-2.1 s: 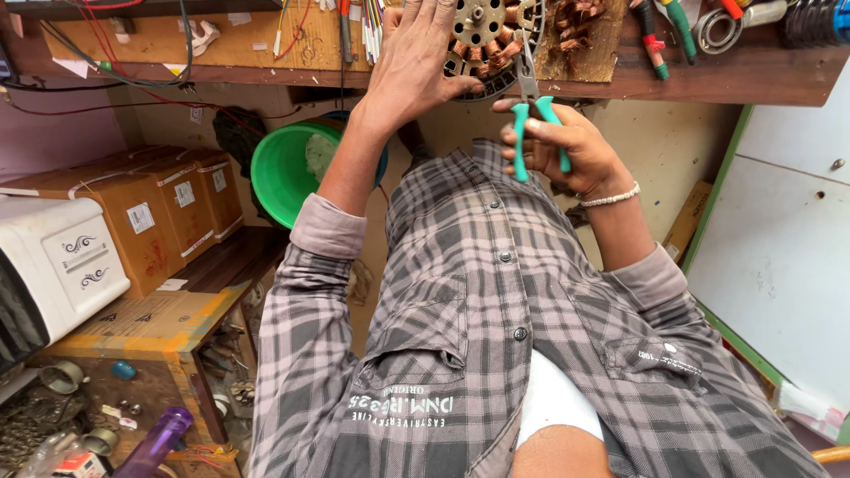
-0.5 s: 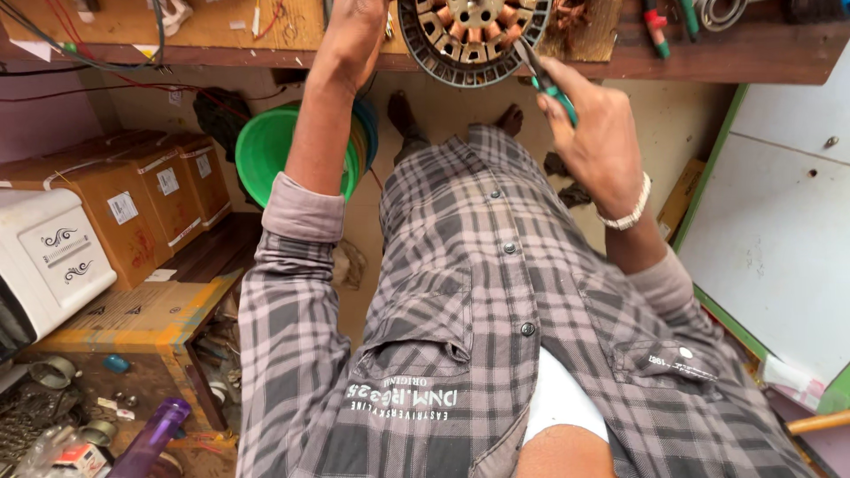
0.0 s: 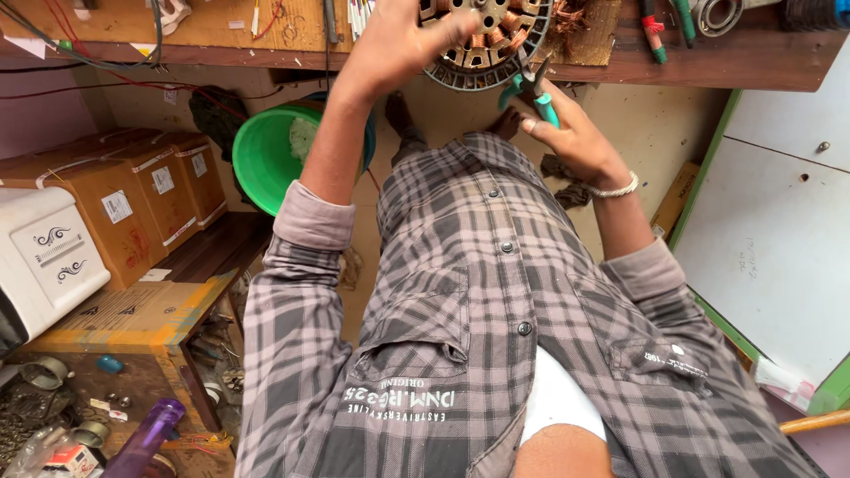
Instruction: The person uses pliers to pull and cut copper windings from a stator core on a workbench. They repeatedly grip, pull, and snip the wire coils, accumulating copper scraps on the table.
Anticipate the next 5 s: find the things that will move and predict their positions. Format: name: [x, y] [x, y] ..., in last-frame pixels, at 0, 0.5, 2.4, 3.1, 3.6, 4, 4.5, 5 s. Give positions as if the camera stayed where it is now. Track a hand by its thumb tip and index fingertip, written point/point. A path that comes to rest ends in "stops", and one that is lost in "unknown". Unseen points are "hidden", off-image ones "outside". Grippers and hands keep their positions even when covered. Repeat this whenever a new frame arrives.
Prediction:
teal-handled pliers: [533, 90] [538, 95] [568, 107] [602, 46] [602, 38] [612, 49] stops
stator core with copper windings and shaft: [479, 20] hidden [485, 29] [475, 6] outside [453, 10] outside outside
round slotted metal motor housing: [479, 35] [479, 35] [479, 35] [479, 35] [479, 35] [479, 35] [479, 35] [456, 15]
clump of copper wire: [514, 42] [513, 43] [594, 35] hidden hidden hidden hidden hidden
right hand: [525, 124]/[520, 77] [528, 118]/[522, 96] [537, 107]/[535, 100] [605, 35]/[626, 15] [635, 21]/[636, 13] [570, 9]/outside [512, 2]/outside outside

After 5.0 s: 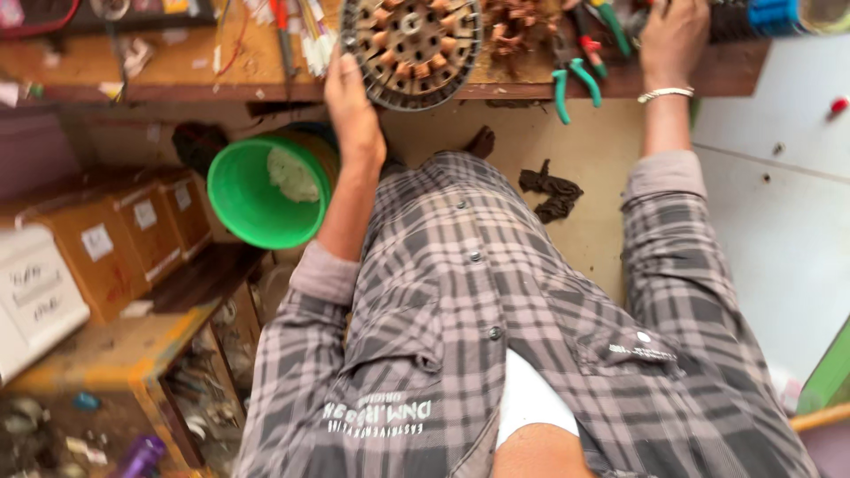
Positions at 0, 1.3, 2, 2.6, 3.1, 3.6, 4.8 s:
red-handled cutters: hidden [515, 97] [486, 104] [430, 100] [421, 104] [390, 94] [478, 114]
stator core with copper windings and shaft: [412, 32] [412, 32] [412, 32] [400, 32] [380, 31] [380, 31] [405, 48]
round slotted metal motor housing: [412, 45] [381, 53] stops
left hand: [342, 56]/[344, 32] [482, 138]/[471, 90] [450, 129]/[436, 82] [408, 22]/[401, 12] [352, 126]/[335, 115] [402, 170]/[397, 180] [412, 52]/[382, 17]
right hand: outside [497, 138]/[500, 107] [521, 130]/[516, 98] [462, 106]/[455, 83] [457, 114]/[438, 95] [394, 122]/[371, 138] [494, 138]/[487, 105]

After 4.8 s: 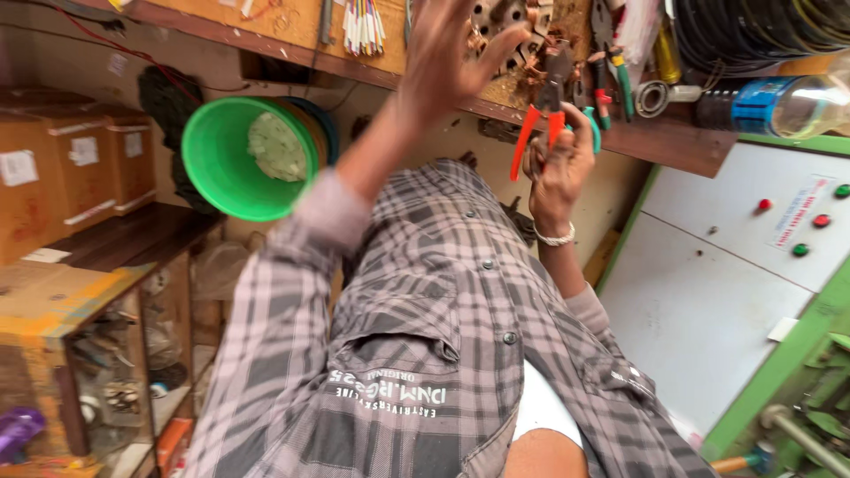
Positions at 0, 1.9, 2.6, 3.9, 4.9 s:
red-handled cutters: [547, 109] [511, 88] [501, 101] [543, 111] [483, 107]
stator core with copper windings and shaft: [502, 24] [534, 0] [501, 24] [501, 24] hidden
left hand: [524, 25]/outside [522, 22]/outside [463, 137]/[454, 130] [508, 128]/[505, 103] unknown
right hand: [564, 132]/[556, 102] [541, 110]/[535, 92] [503, 122]/[470, 130] [567, 134]/[564, 108] [506, 124]/[502, 97]

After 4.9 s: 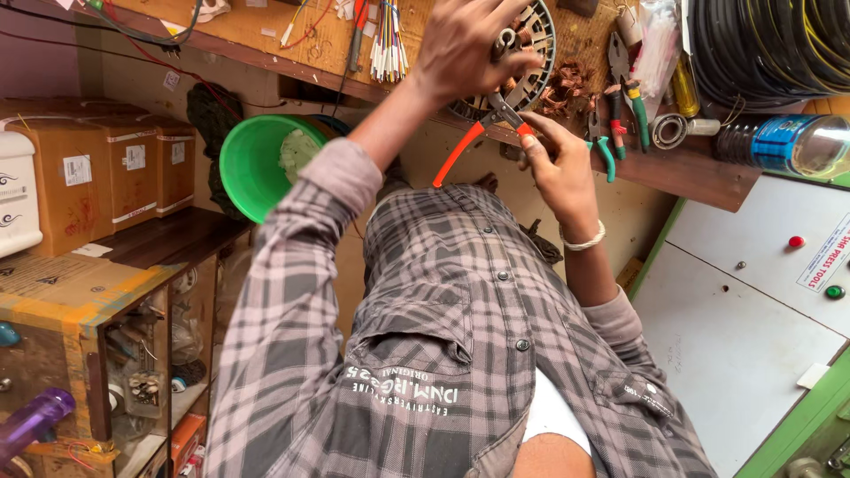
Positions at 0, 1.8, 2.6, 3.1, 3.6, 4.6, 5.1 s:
red-handled cutters: [502, 122] [597, 135] [547, 139] [514, 118] [500, 117] [510, 132] [570, 131]
right hand: [524, 138]/[521, 113] [602, 156]/[588, 142] [567, 161]/[565, 143] [542, 142]/[528, 128] [531, 142]/[525, 124] [495, 154]/[490, 164] [578, 155]/[571, 135]

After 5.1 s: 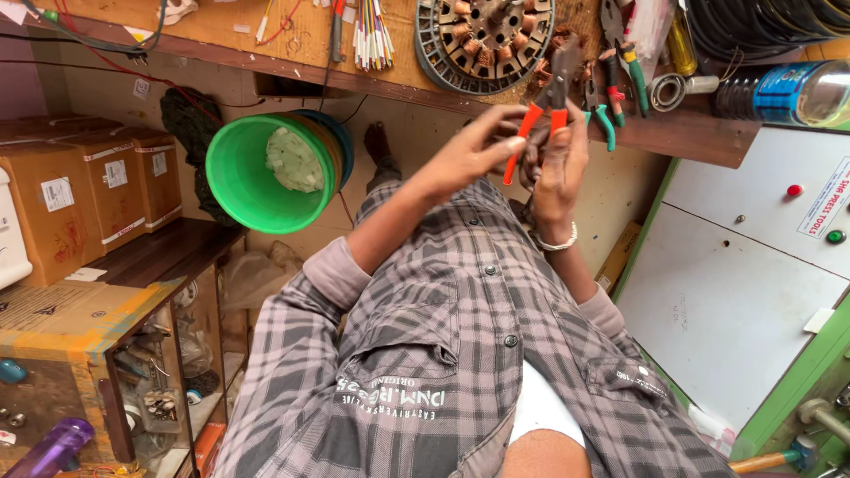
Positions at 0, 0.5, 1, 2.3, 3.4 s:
red-handled cutters: [550, 106] [534, 108] [495, 93] [475, 113] [592, 96]
stator core with copper windings and shaft: [494, 25] [494, 25] [478, 29] stops
left hand: [520, 140]/[530, 112] [509, 128]/[505, 119] [517, 13]/[502, 15] [434, 151]/[431, 142] [563, 130]/[566, 129]
right hand: [560, 131]/[552, 110] [552, 127]/[552, 99] [525, 111]/[516, 92] [474, 130]/[462, 144] [595, 113]/[605, 85]

